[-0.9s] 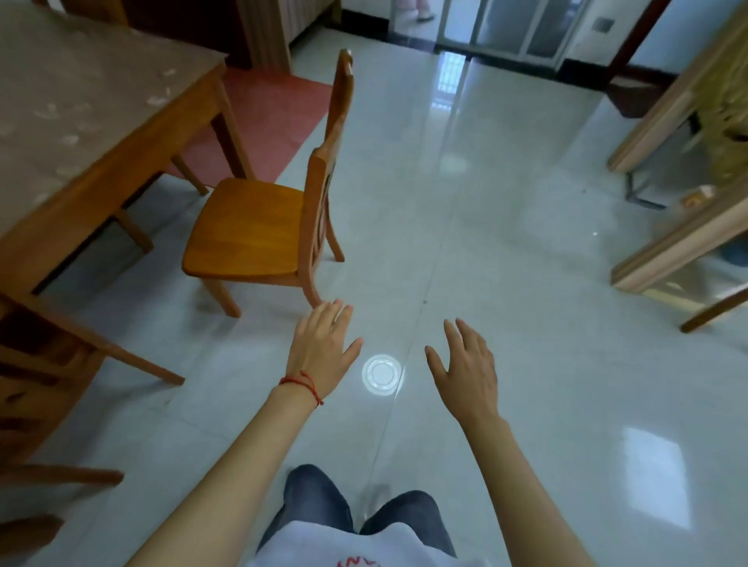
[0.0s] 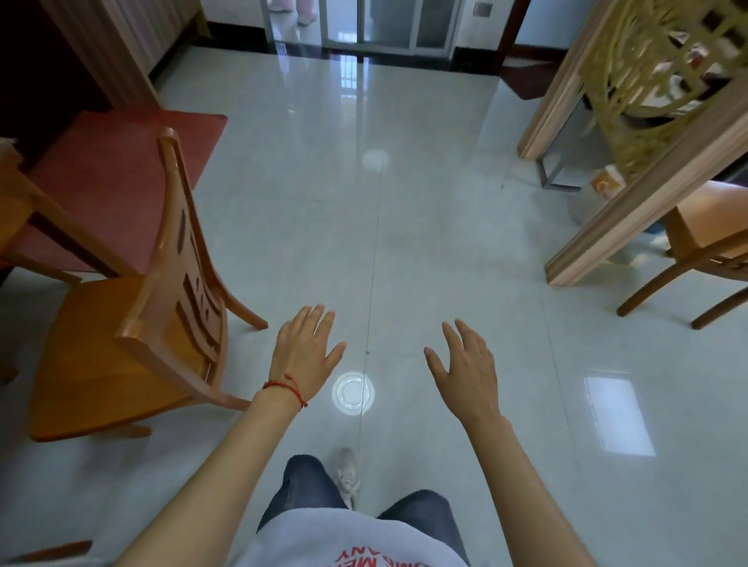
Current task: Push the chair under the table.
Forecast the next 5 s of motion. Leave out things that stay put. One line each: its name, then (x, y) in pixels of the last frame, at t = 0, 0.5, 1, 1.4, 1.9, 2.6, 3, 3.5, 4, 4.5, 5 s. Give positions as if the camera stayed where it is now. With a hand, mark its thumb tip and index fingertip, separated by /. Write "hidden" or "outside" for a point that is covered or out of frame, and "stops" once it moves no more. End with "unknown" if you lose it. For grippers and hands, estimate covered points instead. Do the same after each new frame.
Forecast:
wooden chair with slatted back: (152, 321) (152, 321) (152, 321) (152, 321) (152, 321) (164, 321) (165, 325) (165, 329) (127, 339) (92, 347) (58, 358)
left hand: (337, 347)/(323, 320) (373, 259)/(360, 236) (356, 184)/(334, 185) (292, 169)/(272, 181) (259, 206)/(233, 223) (184, 218)/(182, 240) (148, 229)/(147, 273) (131, 247)/(149, 268) (60, 271)/(77, 296) outside/(2, 319) outside
right hand: (428, 349)/(446, 322) (450, 238)/(460, 221) (414, 163)/(416, 150) (339, 129)/(337, 126) (270, 149)/(249, 142) (189, 146)/(193, 160) (160, 166)/(185, 178) (154, 181)/(177, 192) (97, 195)/(128, 196) (38, 210)/(75, 209) outside

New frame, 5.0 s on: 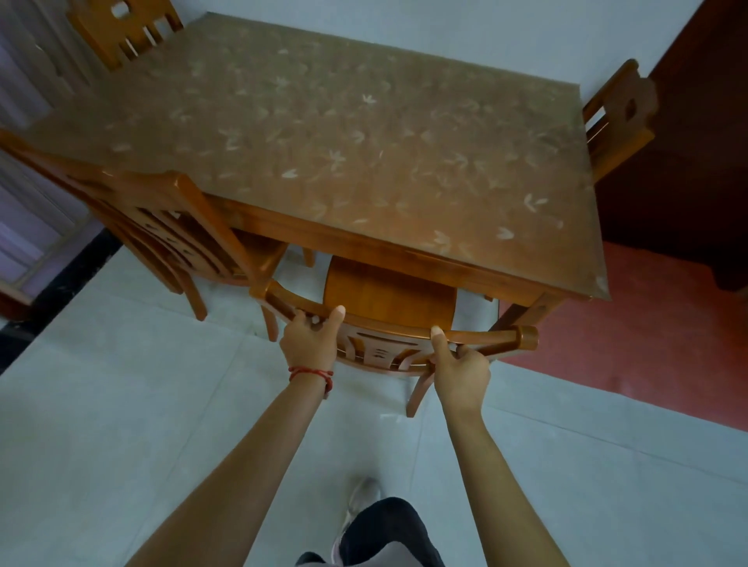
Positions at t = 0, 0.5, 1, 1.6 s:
wooden chair with slatted back: (383, 331) (384, 302) (385, 289) (385, 289)
left hand: (338, 304)/(326, 315) (343, 241)/(333, 254) (341, 218)/(330, 229) (341, 220)/(325, 230)
right hand: (436, 325)/(438, 361) (430, 263)/(430, 289) (423, 242)/(419, 266) (421, 241)/(417, 267)

